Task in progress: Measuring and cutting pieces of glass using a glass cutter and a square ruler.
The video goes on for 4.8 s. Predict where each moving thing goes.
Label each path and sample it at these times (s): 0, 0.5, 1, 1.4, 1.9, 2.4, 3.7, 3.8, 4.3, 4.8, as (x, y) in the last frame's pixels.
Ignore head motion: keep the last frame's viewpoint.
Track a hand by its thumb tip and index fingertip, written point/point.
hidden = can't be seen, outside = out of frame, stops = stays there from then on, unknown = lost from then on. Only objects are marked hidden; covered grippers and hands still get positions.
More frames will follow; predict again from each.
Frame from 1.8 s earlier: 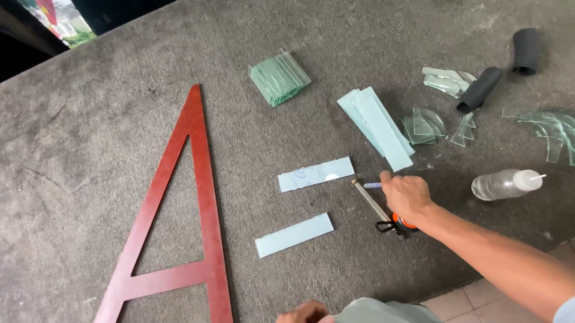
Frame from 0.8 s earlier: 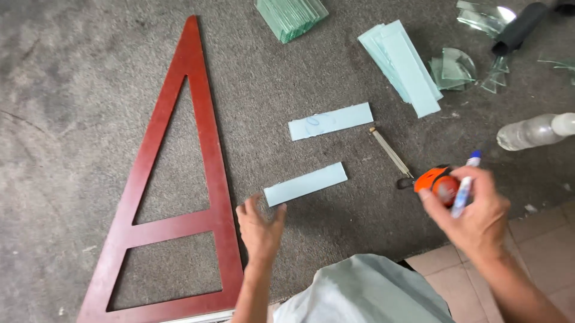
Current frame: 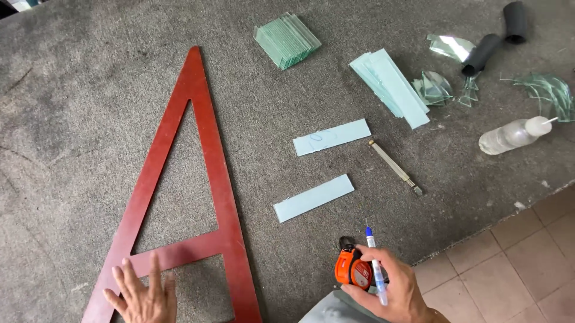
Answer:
red triangular square ruler: (176, 254) (176, 248) (148, 255) stops
white marker pen with blue tip: (376, 265) (377, 260) (356, 236) (374, 224) (376, 179) (372, 179) (357, 210) (356, 209) (357, 208) (362, 195)
orange and black tape measure: (353, 268) (355, 265) (321, 245) (311, 246) (252, 226) stops
left hand: (173, 279)/(153, 254) (249, 267)/(238, 241) (318, 243)/(322, 223) (315, 243)/(309, 237) (267, 226)/(253, 226) stops
right hand: (350, 291)/(363, 259) (349, 288)/(365, 256) (331, 259)/(332, 240) (347, 242)/(354, 230) (360, 183)/(368, 175) (354, 189)/(364, 178) (338, 209)/(338, 207) (337, 208)/(337, 206) (337, 207)/(337, 206) (337, 197)/(336, 196)

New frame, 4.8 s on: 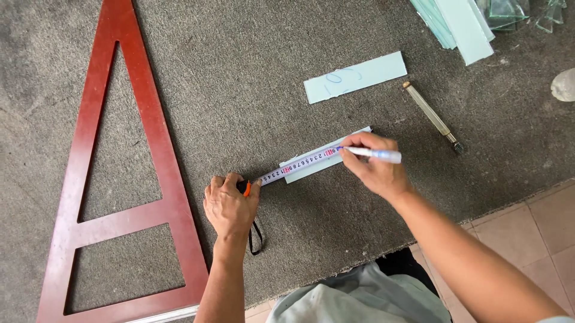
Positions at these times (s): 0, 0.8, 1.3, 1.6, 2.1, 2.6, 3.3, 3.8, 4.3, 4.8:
red triangular square ruler: (120, 223) (120, 223) (120, 223) (120, 223) (120, 223) (120, 223) (158, 210) (202, 182) stops
white marker pen with blue tip: (371, 153) (349, 122) (388, 115) (488, 127) (494, 88) stops
orange and black tape measure: (243, 188) (243, 187) (245, 189) (340, 214) (415, 182) (443, 153) stops
brass-capped glass cutter: (432, 117) (432, 117) (432, 117) (432, 117) (411, 115) (356, 153) (352, 167) (325, 235) (327, 228) (324, 226)
left hand: (258, 185)/(242, 185) (257, 186)/(241, 185) (257, 183)/(245, 184) (347, 205)/(340, 219) (425, 189)/(394, 180) (273, 292)/(243, 242) (202, 304)/(176, 274) (260, 269)/(236, 249) (261, 264)/(234, 245) (264, 266)/(235, 242)
right hand: (340, 151)/(338, 151) (327, 140)/(330, 140) (355, 116)/(350, 114) (472, 124)/(478, 111) (413, 135)/(423, 113) (364, 163)/(351, 147) (347, 182)/(348, 157) (313, 248)/(314, 245) (311, 242)/(314, 244) (311, 241)/(315, 240)

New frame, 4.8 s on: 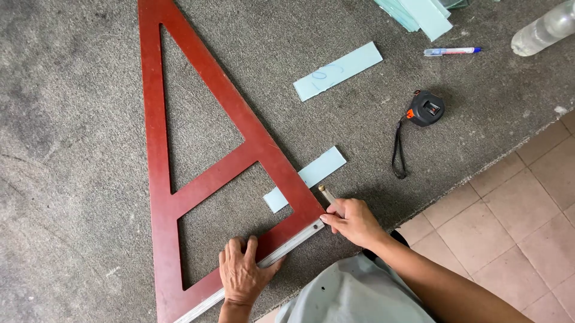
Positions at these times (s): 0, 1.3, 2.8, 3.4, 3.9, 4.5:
red triangular square ruler: (213, 179) (208, 187) (212, 179) (145, 213) (135, 214) (135, 214)
brass-capped glass cutter: (333, 203) (354, 174) (371, 156) (358, 99) stops
pale blue glass strip: (309, 176) (309, 176) (309, 176) (299, 171) (356, 216) (388, 235)
left hand: (284, 256)/(253, 239) (315, 239)/(290, 199) (310, 232)/(279, 210) (225, 260)/(200, 259) (303, 166)/(278, 158) (394, 168)/(386, 136)
right hand: (324, 220)/(328, 219) (322, 181)/(320, 174) (347, 163)/(347, 163) (323, 167)/(313, 148) (377, 226)/(387, 237) (398, 258)/(392, 261)

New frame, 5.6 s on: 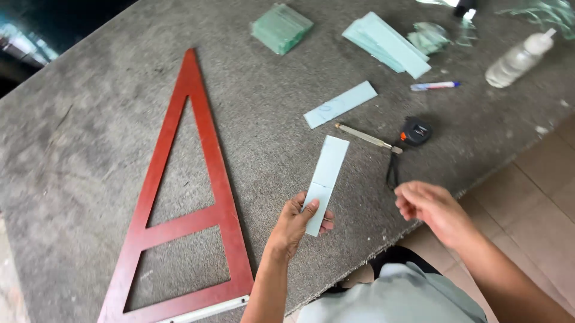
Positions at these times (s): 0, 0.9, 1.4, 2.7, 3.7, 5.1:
white marker pen with blue tip: (435, 86) (435, 86) (418, 106) (388, 183) (342, 200) (331, 189)
orange and black tape measure: (415, 133) (415, 133) (415, 133) (378, 194) (326, 227) (270, 229)
pale blue glass strip: (324, 185) (348, 169) (309, 191) stops
left hand: (316, 201)/(320, 199) (335, 205)/(320, 179) (304, 209)/(292, 193) (322, 212)/(304, 191) (335, 221)/(325, 212) (280, 228)/(272, 230)
right hand: (406, 191)/(397, 196) (364, 181)/(361, 186) (434, 111)/(438, 107) (377, 209)/(378, 176) (335, 216)/(331, 208) (320, 198)/(318, 195)

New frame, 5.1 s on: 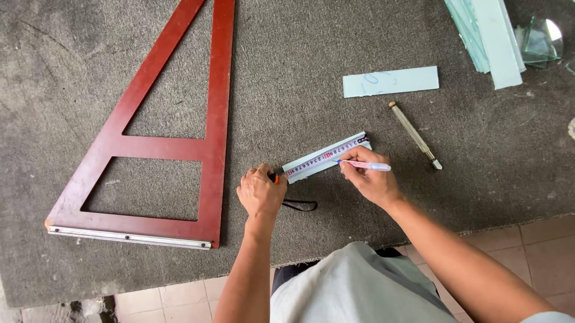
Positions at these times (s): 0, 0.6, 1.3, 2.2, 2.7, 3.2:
red triangular square ruler: (160, 148) (160, 148) (160, 148) (167, 153) (221, 132) (236, 127)
white marker pen with blue tip: (364, 165) (355, 167) (374, 199) (470, 125) (460, 120) (460, 120)
orange and black tape measure: (272, 178) (271, 179) (313, 185) (487, 136) (496, 139) (496, 139)
brass-capped glass cutter: (414, 135) (414, 135) (414, 135) (414, 135) (404, 127) (356, 181)
left hand: (283, 180)/(273, 178) (283, 181)/(272, 180) (311, 167)/(314, 176) (183, 251)/(169, 222) (283, 227)/(270, 192) (294, 223)/(280, 189)
right hand: (341, 167)/(340, 162) (337, 168)/(336, 165) (350, 193)/(349, 174) (477, 137)/(475, 110) (413, 152)/(414, 145) (340, 198)/(339, 202)

